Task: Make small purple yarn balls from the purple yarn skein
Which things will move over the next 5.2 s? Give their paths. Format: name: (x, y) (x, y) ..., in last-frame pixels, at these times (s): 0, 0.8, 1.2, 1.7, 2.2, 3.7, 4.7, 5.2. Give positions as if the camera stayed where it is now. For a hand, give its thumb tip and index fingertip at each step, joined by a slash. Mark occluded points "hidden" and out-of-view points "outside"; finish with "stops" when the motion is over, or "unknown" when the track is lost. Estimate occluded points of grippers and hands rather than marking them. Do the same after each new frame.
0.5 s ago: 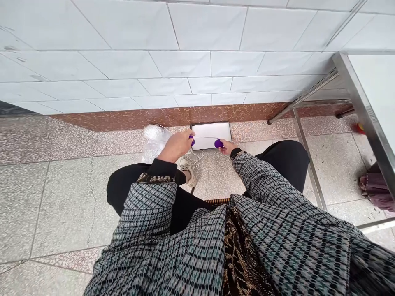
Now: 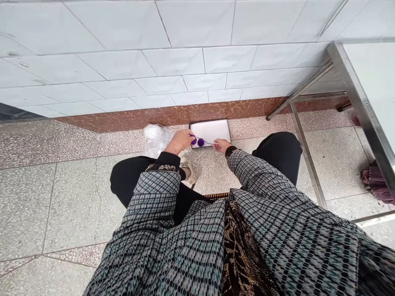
small purple yarn ball: (193, 141) (207, 159) (209, 160) (212, 155) (211, 155) (216, 164) (214, 161) (212, 151)
left hand: (194, 139)/(195, 140) (212, 157)/(208, 155) (211, 152)/(209, 155) (215, 160)/(214, 147) (213, 155)/(211, 157) (214, 159)/(214, 162) (214, 157)/(215, 158) (215, 153)/(212, 156)
right hand: (211, 136)/(211, 138) (206, 154)/(208, 157) (208, 157)/(210, 158) (214, 153)/(215, 155) (212, 154)/(214, 158) (216, 166)/(217, 164) (213, 163)/(216, 162) (214, 151)/(216, 154)

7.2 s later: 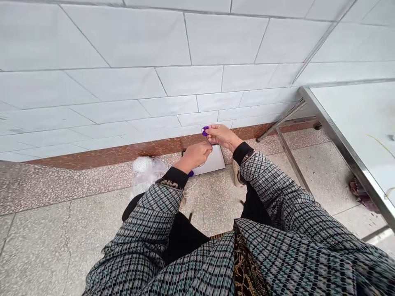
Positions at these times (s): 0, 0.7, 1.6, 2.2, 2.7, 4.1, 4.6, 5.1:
small purple yarn ball: (206, 131) (206, 146) (209, 141) (205, 136) (210, 131) (208, 135) (208, 136) (206, 143)
left hand: (209, 150)/(209, 155) (202, 143)/(206, 144) (209, 146)/(209, 140) (205, 139)/(202, 139) (206, 142)/(207, 145) (209, 150)/(208, 155) (206, 147)/(205, 152) (201, 144)/(201, 149)
right hand: (203, 132)/(207, 131) (205, 149)/(207, 147) (205, 143)/(209, 142) (203, 142)/(207, 139) (204, 133)/(213, 133) (206, 138)/(210, 135) (204, 138)/(208, 137) (205, 144)/(207, 141)

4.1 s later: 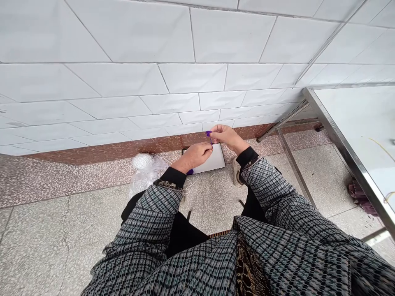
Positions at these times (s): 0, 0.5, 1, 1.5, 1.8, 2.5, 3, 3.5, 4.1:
small purple yarn ball: (209, 133) (209, 134) (207, 141) (204, 146) (202, 148) (205, 156) (201, 136) (199, 140) (202, 142)
left hand: (210, 149)/(208, 154) (206, 145)/(206, 150) (202, 143)/(201, 148) (199, 146)/(198, 152) (203, 155)/(202, 160) (201, 151)/(201, 156) (200, 141)/(201, 140) (198, 143)/(200, 143) (199, 145)/(200, 147)
right hand: (207, 137)/(211, 134) (205, 136)/(210, 135) (206, 143)/(208, 140) (202, 148)/(206, 145) (204, 150)/(205, 148) (206, 157)/(206, 155) (199, 138)/(205, 138) (198, 141)/(203, 142) (199, 144)/(203, 142)

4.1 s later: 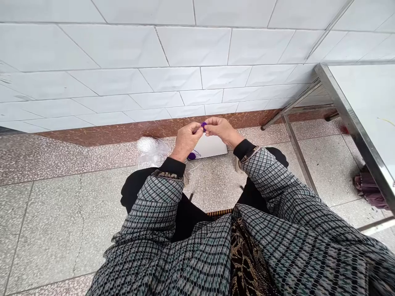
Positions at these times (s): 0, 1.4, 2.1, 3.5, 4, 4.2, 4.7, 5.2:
small purple yarn ball: (204, 126) (208, 128) (209, 128) (212, 124) (213, 120) (211, 126) (213, 118) (208, 140)
left hand: (201, 129)/(203, 131) (204, 133)/(207, 136) (205, 133)/(207, 137) (212, 141)/(213, 146) (209, 136)/(211, 141) (214, 141)/(214, 146) (210, 138)/(210, 143) (203, 131)/(204, 137)
right hand: (201, 127)/(205, 125) (206, 130)/(208, 128) (206, 130)/(209, 128) (211, 124)/(214, 124) (209, 122)/(212, 121) (211, 127)/(213, 126) (208, 120)/(212, 116) (211, 141)/(207, 139)

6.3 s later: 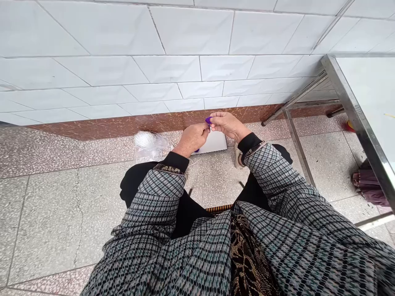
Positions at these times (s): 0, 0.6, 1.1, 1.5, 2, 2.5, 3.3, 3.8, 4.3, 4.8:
small purple yarn ball: (208, 121) (206, 128) (209, 132) (210, 117) (209, 133) (212, 118) (212, 115) (211, 118) (204, 143) (212, 160)
left hand: (208, 130)/(210, 133) (199, 125)/(202, 129) (206, 129)/(207, 134) (212, 135)/(211, 140) (207, 129)/(208, 134) (207, 131)/(208, 135) (210, 133)/(211, 138) (203, 129)/(204, 134) (197, 133)/(198, 139) (207, 154)/(208, 158)
right hand: (207, 121)/(210, 118) (205, 131)/(206, 126) (210, 135)/(208, 132) (208, 121)/(210, 115) (211, 136)/(209, 135) (210, 120)/(211, 118) (207, 118)/(211, 116) (205, 122)/(209, 119) (206, 146)/(204, 141) (212, 163)/(211, 159)

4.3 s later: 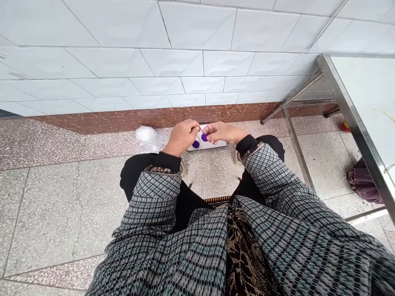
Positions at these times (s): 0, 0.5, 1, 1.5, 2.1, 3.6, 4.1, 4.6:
small purple yarn ball: (204, 137) (212, 155) (225, 150) (226, 145) (212, 163) (216, 146) (210, 161) (215, 149)
left hand: (198, 128)/(199, 133) (207, 149)/(208, 153) (221, 159)/(219, 164) (223, 156)/(220, 159) (208, 155)/(209, 158) (212, 156)/(212, 158) (208, 152)/(208, 156) (215, 162)/(212, 166)
right hand: (206, 140)/(205, 135) (212, 158)/(211, 153) (220, 154)/(226, 152) (222, 146)/(228, 145) (212, 166)/(213, 160) (212, 149)/(216, 147) (211, 162)/(211, 159) (213, 151)/(216, 148)

